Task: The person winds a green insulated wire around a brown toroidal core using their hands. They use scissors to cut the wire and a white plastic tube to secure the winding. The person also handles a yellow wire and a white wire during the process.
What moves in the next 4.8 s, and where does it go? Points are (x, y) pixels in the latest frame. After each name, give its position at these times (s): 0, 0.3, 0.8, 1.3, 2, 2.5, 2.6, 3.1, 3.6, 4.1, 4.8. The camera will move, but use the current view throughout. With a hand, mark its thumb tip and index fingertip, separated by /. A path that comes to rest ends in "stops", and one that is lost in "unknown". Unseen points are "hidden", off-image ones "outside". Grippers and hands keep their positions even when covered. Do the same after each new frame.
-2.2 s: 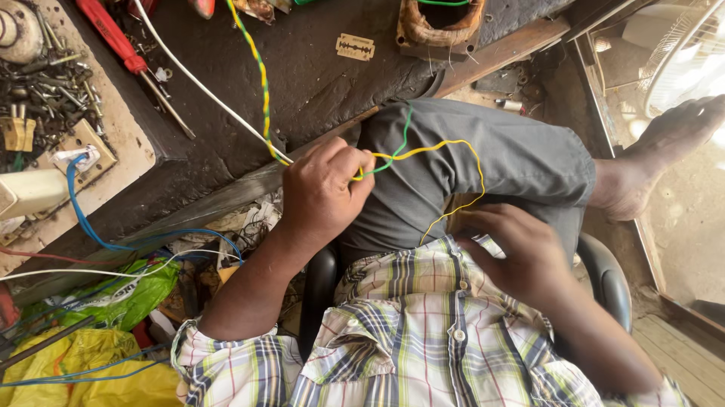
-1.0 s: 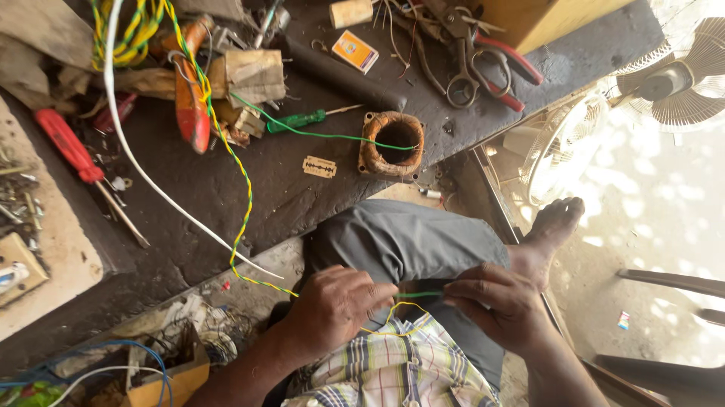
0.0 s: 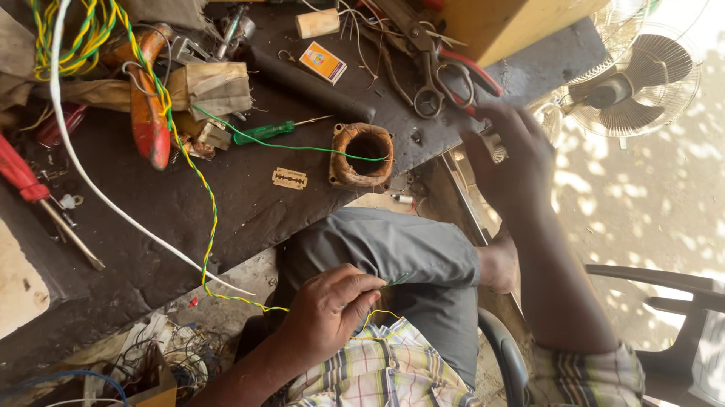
twisted yellow and green wire: (244, 301) (234, 305) (236, 306) (287, 298) (300, 285) (306, 284) (307, 285) (308, 285) (308, 284) (298, 289) (265, 289)
metal scissors: (428, 59) (418, 75) (544, 122) (478, 310) (453, 298) (449, 300) (449, 301) (452, 302) (446, 300) (446, 299) (539, 204)
left hand: (377, 298)/(379, 283) (379, 295)/(376, 286) (382, 284)/(380, 273) (441, 286)/(441, 282) (444, 303)/(450, 290) (444, 303)/(450, 292) (444, 305)/(451, 294) (443, 306)/(450, 295) (440, 303)/(450, 295) (438, 304)/(447, 298) (415, 316)/(415, 307)
right hand: (467, 135)/(479, 117) (437, 84)/(442, 69) (535, 162)/(548, 172) (443, 330)/(449, 320) (420, 347)/(449, 303) (418, 329)/(448, 309) (419, 324)/(447, 311) (420, 341)/(450, 311) (424, 315)/(451, 311) (430, 308)/(456, 314) (515, 240)/(517, 236)

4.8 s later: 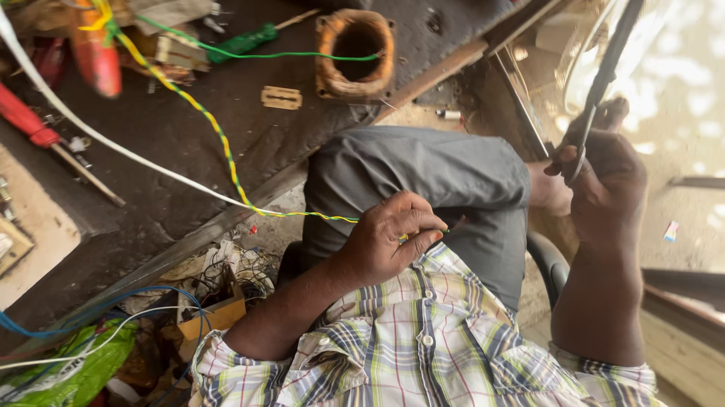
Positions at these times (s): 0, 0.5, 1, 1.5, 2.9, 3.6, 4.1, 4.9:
twisted yellow and green wire: (283, 215) (265, 212) (264, 210) (274, 217) (284, 218) (286, 218) (285, 221) (280, 213)
metal scissors: (596, 96) outside hidden hidden hidden hidden hidden hidden
left hand: (440, 237)/(440, 228) (403, 236)/(402, 224) (405, 209)/(403, 201) (421, 241)/(421, 229) (412, 247)/(403, 249) (418, 255)/(417, 233) (411, 241)/(413, 238) (419, 249)/(424, 234)
right hand: (566, 150)/(570, 145) outside (457, 146)/(473, 123) (438, 240)/(441, 229) (448, 240)/(449, 266) (483, 233)/(469, 230) (471, 247)/(470, 233) (443, 248)/(444, 238)

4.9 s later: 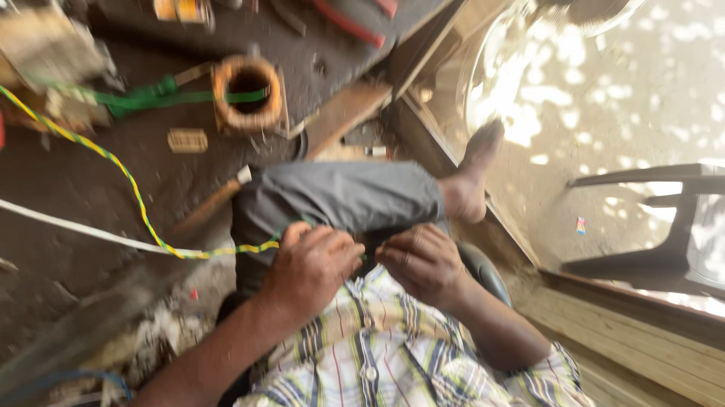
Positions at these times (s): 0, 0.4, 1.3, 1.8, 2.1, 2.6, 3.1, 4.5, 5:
twisted yellow and green wire: (215, 252) (201, 257) (230, 245) stops
left hand: (359, 267)/(362, 252) (359, 266)/(360, 265) (396, 260)/(380, 259) (382, 261)/(375, 257) (376, 258)/(371, 259) (373, 258)/(366, 256) (371, 256)/(362, 255) (363, 261)/(359, 260) (381, 279)/(367, 268)
right hand: (383, 264)/(380, 252) (391, 271)/(391, 257) (402, 285)/(405, 273) (397, 276)/(401, 261) (398, 273)/(401, 258) (396, 272)/(401, 253) (392, 277)/(396, 254) (386, 272)/(393, 259) (385, 268)/(395, 262)

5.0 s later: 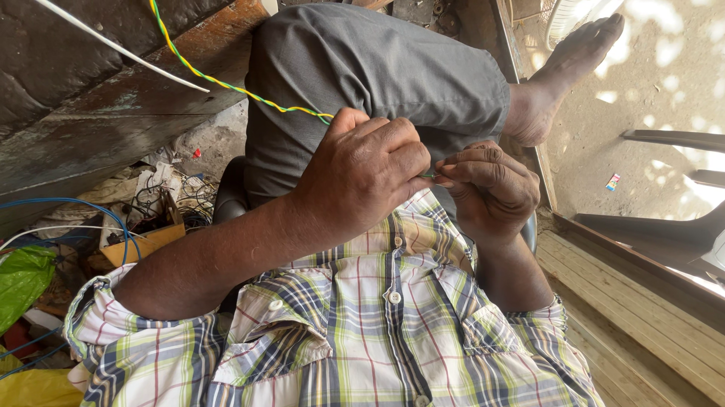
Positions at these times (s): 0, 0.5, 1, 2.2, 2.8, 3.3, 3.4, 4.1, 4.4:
left hand: (427, 188)/(418, 170) (423, 182)/(415, 174) (416, 170)/(421, 168) (421, 175)/(423, 174) (421, 175)/(426, 170) (422, 176)/(423, 171) (422, 176)/(424, 172) (421, 177)/(417, 174) (430, 176)/(426, 162)
right hand: (431, 176)/(448, 172) (458, 182)/(461, 156) (449, 182)/(448, 168) (444, 181)/(447, 170) (448, 184)/(447, 166) (448, 181)/(447, 167) (447, 180)/(445, 168) (445, 173)/(448, 171) (449, 148)/(458, 151)

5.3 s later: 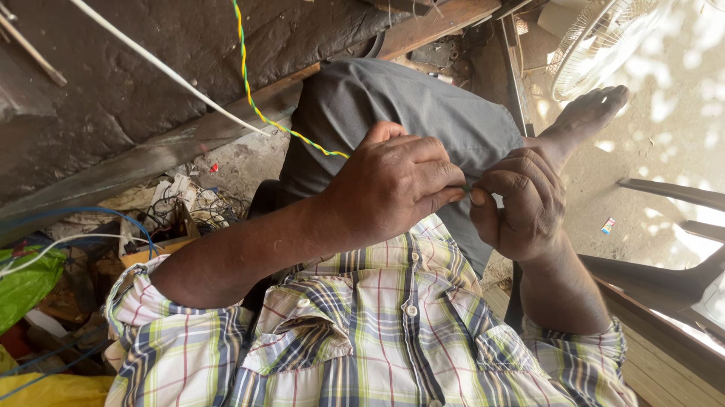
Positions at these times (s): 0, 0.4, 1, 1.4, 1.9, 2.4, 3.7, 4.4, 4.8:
twisted yellow and green wire: (283, 129) (265, 119) (283, 87) (272, 24) (272, 29) (257, 44) (250, 73) (245, 78) (246, 80)
left hand: (459, 203)/(459, 182) (463, 172)/(463, 148) (461, 142)/(464, 121) (473, 4)/outside (474, 12)/outside (467, 7)/outside (467, 21)/(458, 17) (464, 30)/(455, 18) (464, 39)/(447, 27)
right hand: (472, 174)/(490, 186) (488, 153)/(497, 160) (474, 136)/(490, 127) (465, 85)/(501, 61) (479, 73)/(503, 62) (502, 44)/(514, 43) outside (506, 0)/outside (504, 1)/outside

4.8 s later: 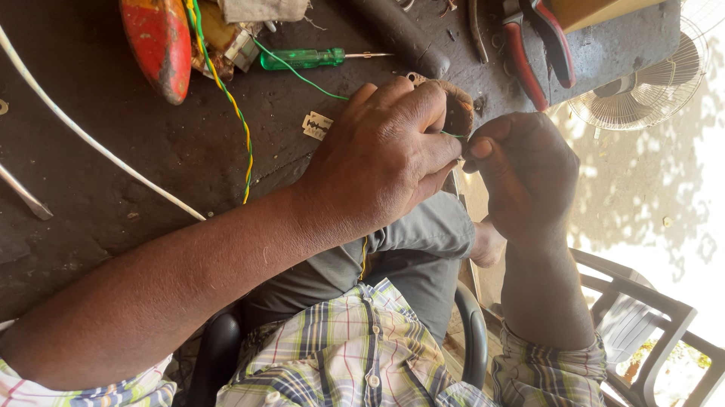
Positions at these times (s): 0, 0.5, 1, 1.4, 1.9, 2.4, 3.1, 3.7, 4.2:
left hand: (451, 173)/(440, 165) (459, 167)/(454, 159) (452, 168)/(455, 158) (450, 163)/(435, 166) (437, 165)/(425, 167) (445, 160)/(433, 155) stops
right hand: (478, 140)/(487, 133) (468, 144)/(480, 147) (455, 170)/(464, 169) (458, 172)/(469, 170) (469, 130)/(480, 132) (457, 155)/(465, 154) (462, 161)/(469, 160) (467, 154)/(477, 148) (467, 147)/(470, 147)

